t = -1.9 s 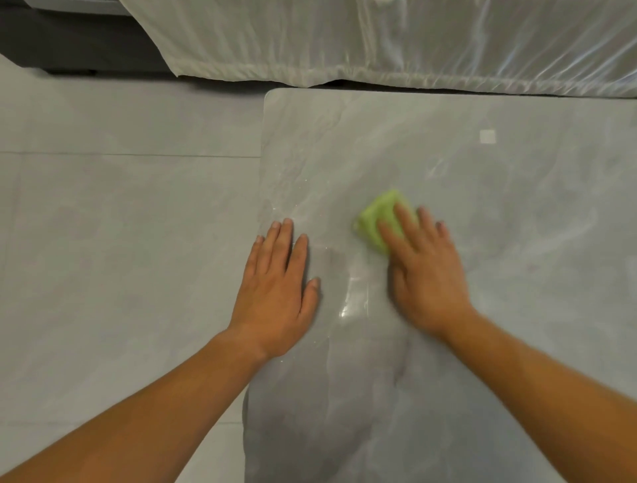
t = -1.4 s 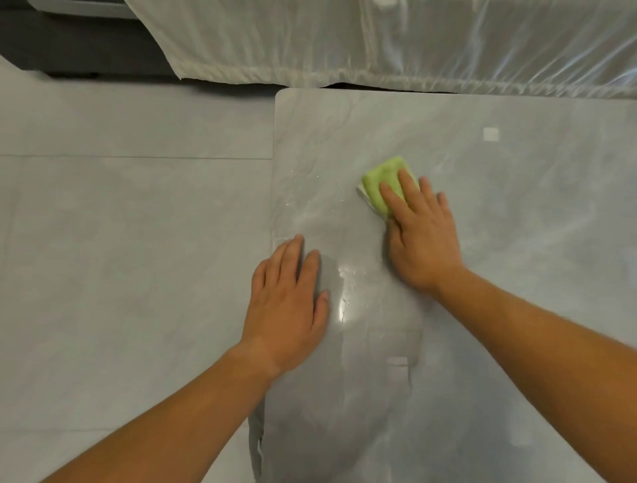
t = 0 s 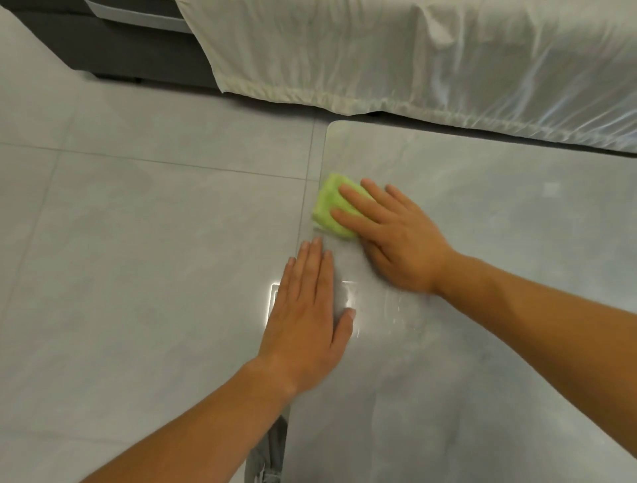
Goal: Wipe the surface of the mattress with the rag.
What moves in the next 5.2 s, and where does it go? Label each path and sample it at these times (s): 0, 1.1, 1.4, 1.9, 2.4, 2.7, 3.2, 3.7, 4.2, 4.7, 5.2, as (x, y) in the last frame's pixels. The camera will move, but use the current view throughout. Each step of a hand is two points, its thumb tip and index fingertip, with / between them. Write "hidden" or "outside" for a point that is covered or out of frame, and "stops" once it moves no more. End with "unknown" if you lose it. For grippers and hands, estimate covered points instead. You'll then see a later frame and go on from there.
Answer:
green rag: (343, 207) (400, 370) (446, 326) (339, 280) (338, 433) (406, 406) outside outside outside outside outside
left hand: (350, 304)/(325, 251) (357, 444)/(336, 386) (362, 459)/(336, 394) outside/(327, 428) outside/(308, 467) outside/(314, 482) outside outside (335, 453)/(326, 387) (353, 368)/(347, 311) (370, 373)/(349, 308)
right hand: (368, 236)/(337, 210) (419, 412)/(394, 368) (447, 364)/(436, 319) (350, 314)/(328, 277) (367, 463)/(328, 437) (413, 451)/(397, 402) outside outside outside outside outside

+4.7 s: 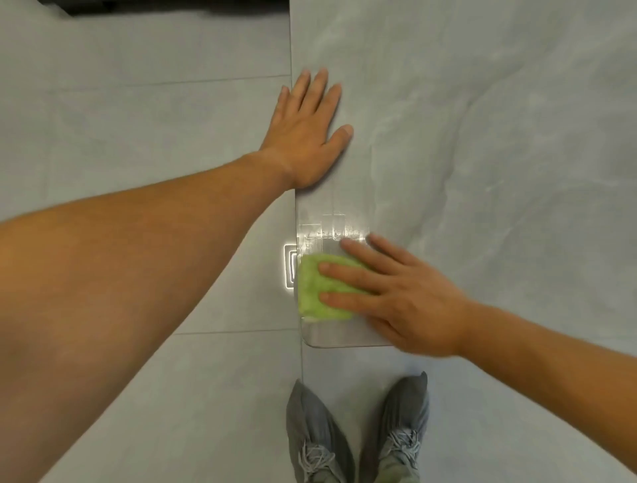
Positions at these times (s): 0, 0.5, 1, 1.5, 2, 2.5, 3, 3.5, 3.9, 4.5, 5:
green rag: (333, 287) (334, 257) (453, 228) (476, 251) (520, 211) (393, 274) (370, 248) (350, 287) (332, 123) (420, 133) (477, 264)
left hand: (345, 128)/(333, 85) (362, 130)/(335, 84) (365, 151)/(352, 117) (487, 180)/(460, 191) (499, 174)/(494, 176) (355, 150)/(352, 143) (323, 107)/(332, 118) (334, 121)/(337, 123) (316, 54)/(325, 79) (344, 106)/(336, 97) (461, 184)/(446, 186)
right hand: (363, 303)/(324, 285) (365, 285)/(325, 258) (461, 268)/(448, 227) (484, 242)/(506, 220) (510, 220)/(541, 216) (401, 300)/(385, 257) (376, 280)/(343, 243) (362, 308)/(320, 292) (336, 144)/(312, 107) (412, 161)/(402, 126) (491, 266)/(503, 244)

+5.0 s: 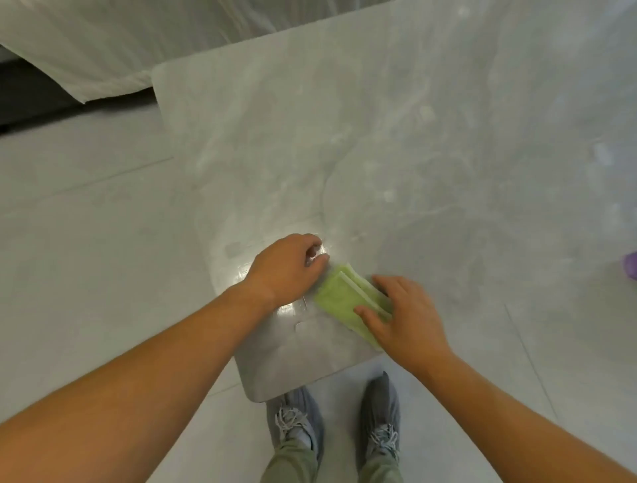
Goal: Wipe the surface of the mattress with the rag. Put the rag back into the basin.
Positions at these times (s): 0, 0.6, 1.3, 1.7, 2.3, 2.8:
green rag: (354, 304) (397, 322) outside outside outside outside
left hand: (325, 253)/(320, 252) (390, 292)/(377, 295) outside outside outside outside
right hand: (360, 306)/(371, 281) (397, 330)/(417, 335) outside outside outside outside

